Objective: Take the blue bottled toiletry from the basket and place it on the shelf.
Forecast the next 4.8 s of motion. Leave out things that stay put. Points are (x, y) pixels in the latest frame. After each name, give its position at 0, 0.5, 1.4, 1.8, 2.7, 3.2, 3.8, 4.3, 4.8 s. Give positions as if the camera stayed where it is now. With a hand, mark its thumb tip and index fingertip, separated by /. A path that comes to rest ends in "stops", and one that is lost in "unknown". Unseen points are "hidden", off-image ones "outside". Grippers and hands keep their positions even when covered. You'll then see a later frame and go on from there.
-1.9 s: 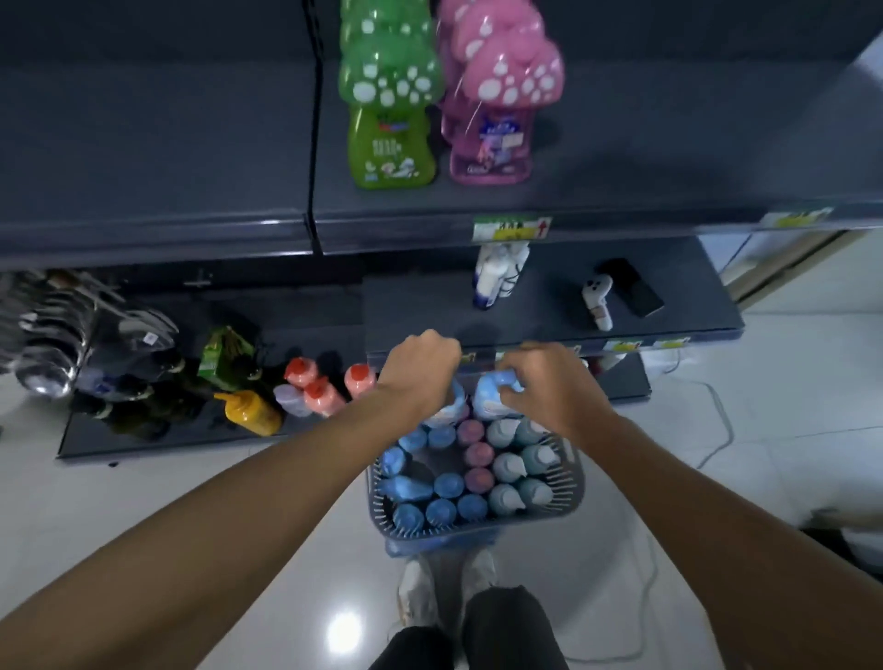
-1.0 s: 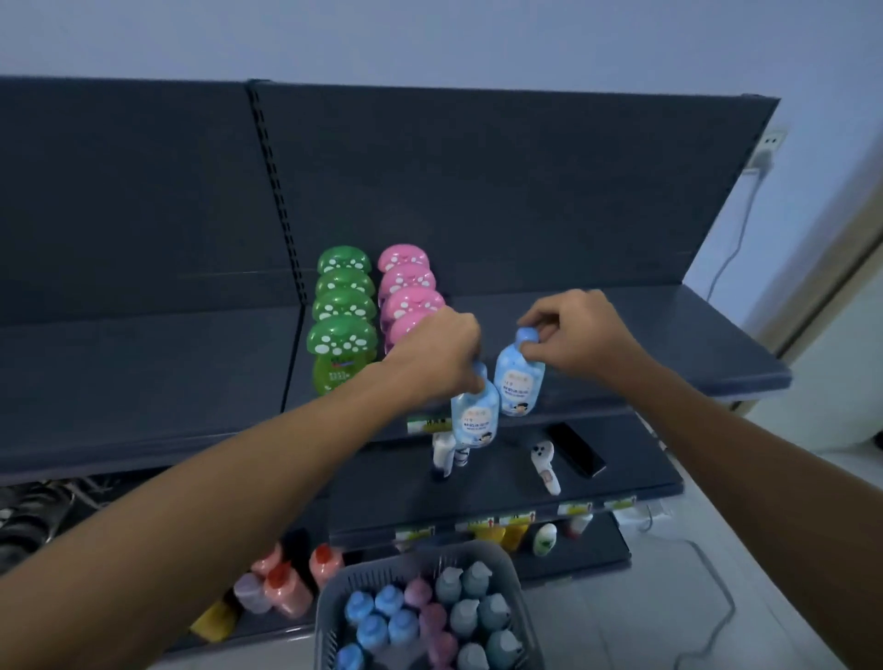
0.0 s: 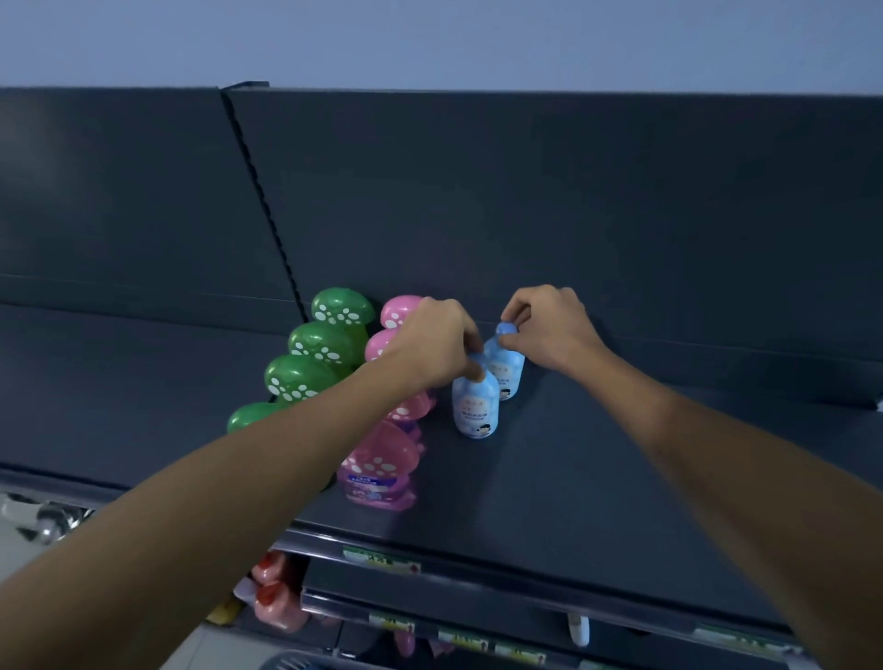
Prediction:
light blue toiletry bottle: (475, 405) (469, 391) stops
light blue toiletry bottle: (505, 366) (495, 354) (494, 351) (483, 338) stops
left hand: (482, 374)/(479, 350) (475, 361)/(472, 337) (477, 363)/(475, 342) (434, 351)/(436, 331) (219, 633)/(219, 621) outside outside outside outside
right hand: (506, 339)/(507, 329) (491, 329)/(490, 320) (483, 332)/(489, 318) (503, 328)/(498, 313) (293, 635)/(302, 613) outside outside outside outside

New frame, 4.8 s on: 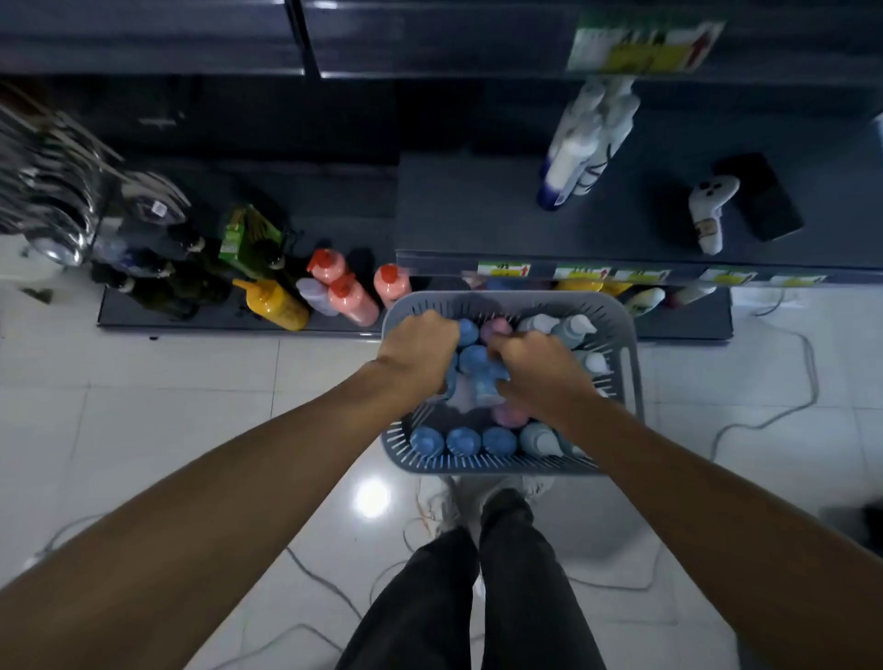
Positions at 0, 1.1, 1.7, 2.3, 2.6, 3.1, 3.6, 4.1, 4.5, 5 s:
light blue toiletry bottle: (444, 383) (810, 31) outside outside outside outside outside outside stops
light blue toiletry bottle: (481, 376) outside outside outside outside outside outside outside stops
left hand: (436, 379)/(436, 354) outside outside outside outside outside outside unknown
right hand: (507, 372)/(496, 355) outside outside outside outside outside outside unknown

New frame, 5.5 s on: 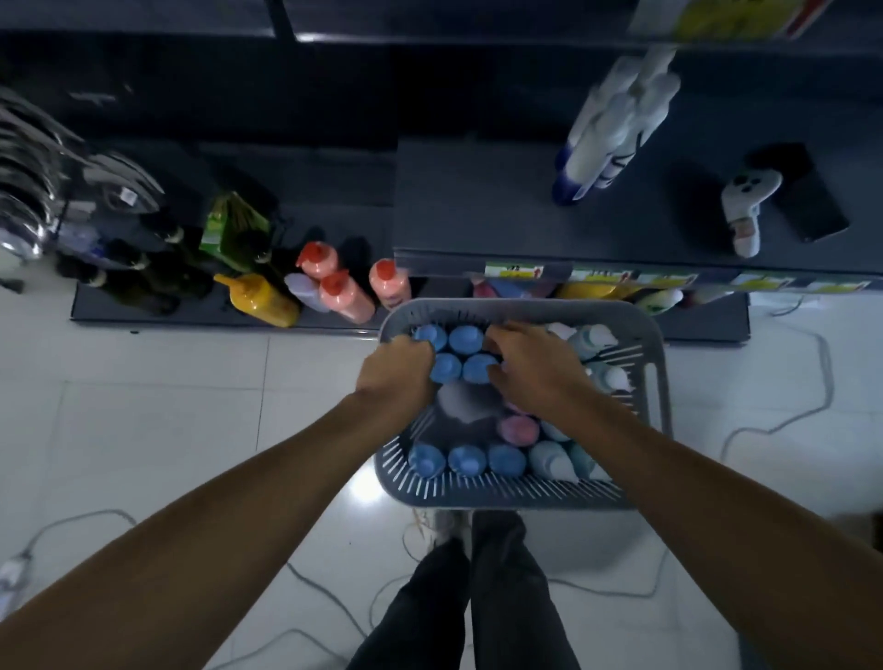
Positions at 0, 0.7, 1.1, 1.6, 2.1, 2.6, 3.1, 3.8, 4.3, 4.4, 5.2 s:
light blue toiletry bottle: hidden hidden hidden (474, 347) (752, 237) hidden hidden hidden outside outside outside
light blue toiletry bottle: (479, 367) (473, 368) (483, 373) (586, 330) outside hidden hidden hidden hidden hidden hidden
left hand: (420, 375)/(418, 360) (412, 379)/(415, 376) (419, 375)/(423, 356) (479, 306)/(491, 257) (785, 127)/(798, 4) unknown
right hand: (493, 363)/(491, 347) (487, 364)/(480, 355) (495, 374)/(491, 355) (624, 314)/(611, 293) outside unknown

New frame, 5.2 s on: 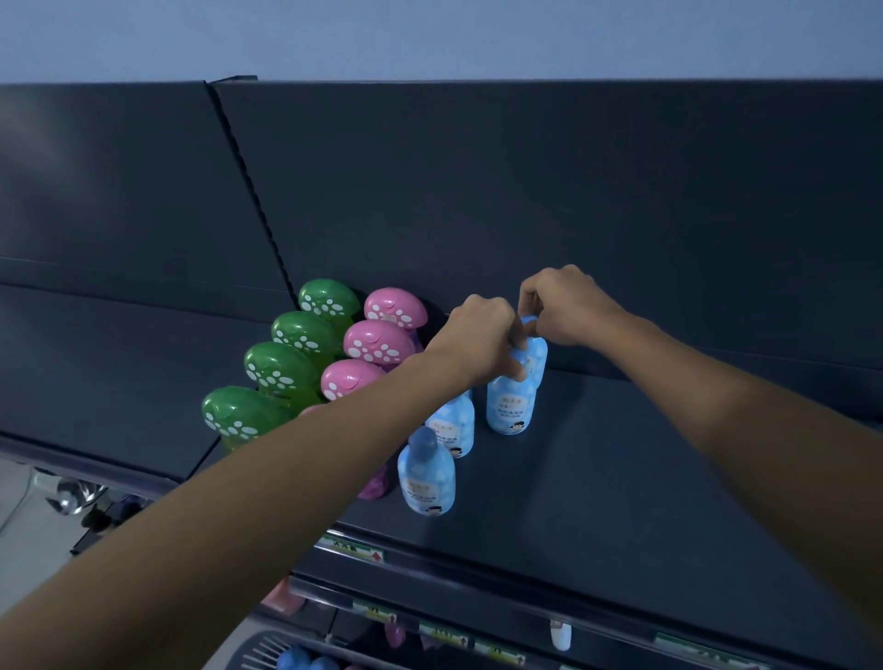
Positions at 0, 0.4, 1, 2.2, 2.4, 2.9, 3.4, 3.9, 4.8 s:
light blue toiletry bottle: outside outside outside outside outside outside outside outside (276, 646)
left hand: (520, 373)/(517, 348) (492, 345)/(492, 331) (260, 412)/(262, 418) outside outside outside outside outside/(251, 659) (244, 653)/(259, 607)
right hand: (524, 333)/(526, 320) (527, 321)/(517, 309) (343, 421)/(341, 407) outside outside/(310, 668) outside outside outside outside

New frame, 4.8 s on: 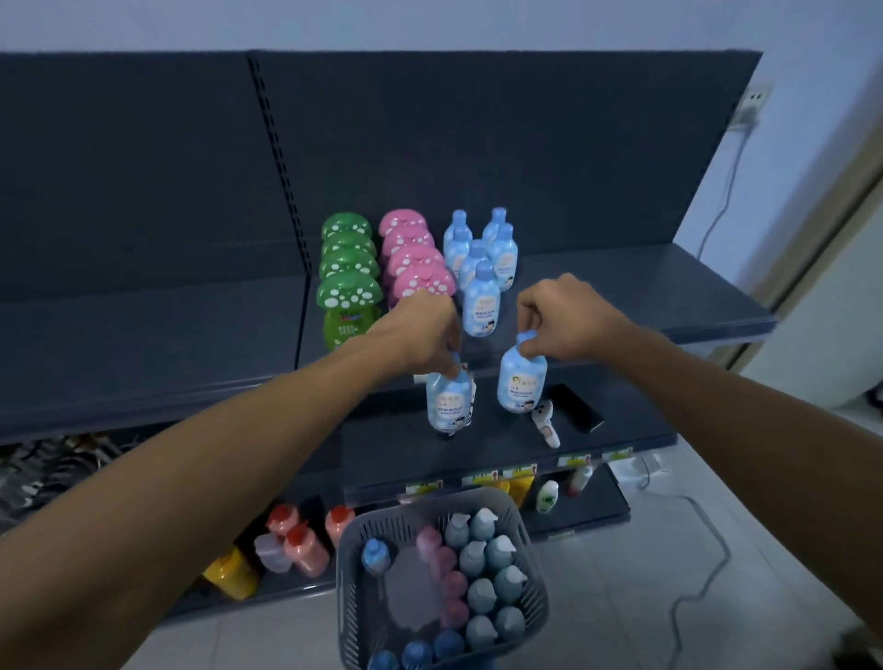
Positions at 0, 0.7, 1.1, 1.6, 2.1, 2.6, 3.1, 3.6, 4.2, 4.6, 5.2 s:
light blue toiletry bottle: (448, 398) (518, 323) (529, 308) (532, 296) (529, 299) stops
light blue toiletry bottle: (521, 376) (555, 285) (543, 279) (536, 273) (531, 273) (528, 274) (520, 268) stops
left hand: (458, 368)/(451, 351) (524, 291)/(522, 277) (536, 276)/(529, 262) (538, 266)/(532, 254) (535, 267)/(530, 255) (536, 269)/(529, 253) (512, 250)/(505, 244) (428, 286)/(423, 287) (370, 447)/(371, 446) (368, 524)/(370, 512) (366, 551)/(367, 532)
right hand: (528, 349)/(532, 337) (560, 259)/(559, 240) (544, 255)/(546, 236) (532, 253)/(534, 236) (524, 249)/(529, 235) (524, 249)/(529, 237) (531, 238)/(529, 226) (485, 269)/(478, 262) (431, 443)/(420, 434) (425, 533)/(421, 527) (439, 633)/(433, 625)

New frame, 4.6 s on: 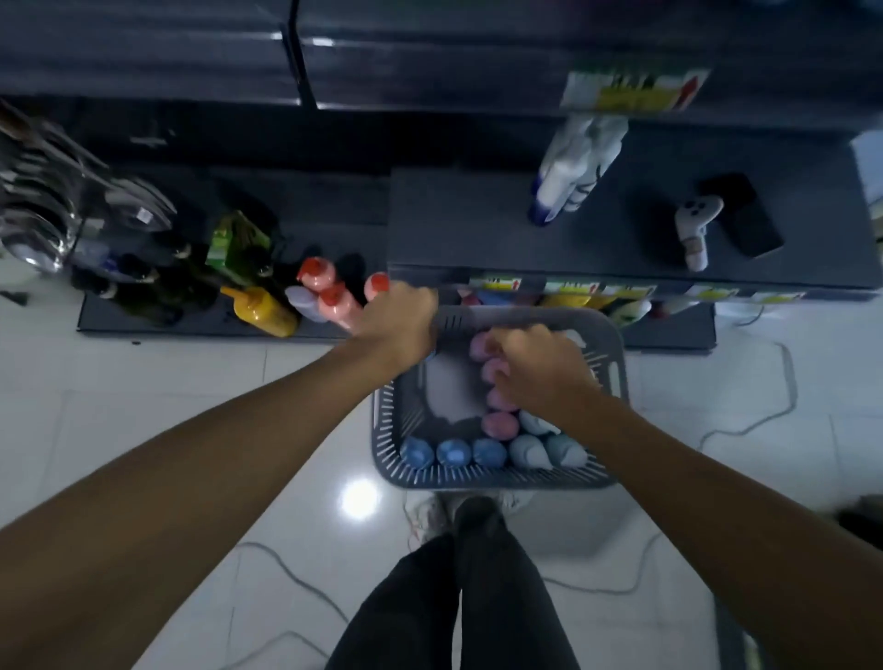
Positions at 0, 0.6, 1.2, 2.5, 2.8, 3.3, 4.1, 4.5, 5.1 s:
light blue toiletry bottle: hidden hidden hidden (502, 277) (580, 229) (845, 133) outside outside outside
light blue toiletry bottle: (488, 452) (479, 448) (478, 446) (662, 345) (858, 305) outside outside outside outside
left hand: (421, 331)/(425, 314) (411, 347)/(415, 325) (408, 346)/(413, 340) (522, 242)/(545, 209) (637, 187)/(659, 130) outside outside outside outside
right hand: (500, 363)/(494, 353) (485, 450)/(479, 438) (496, 445)/(483, 439) (677, 315)/(664, 283) (863, 246)/outside outside outside outside outside

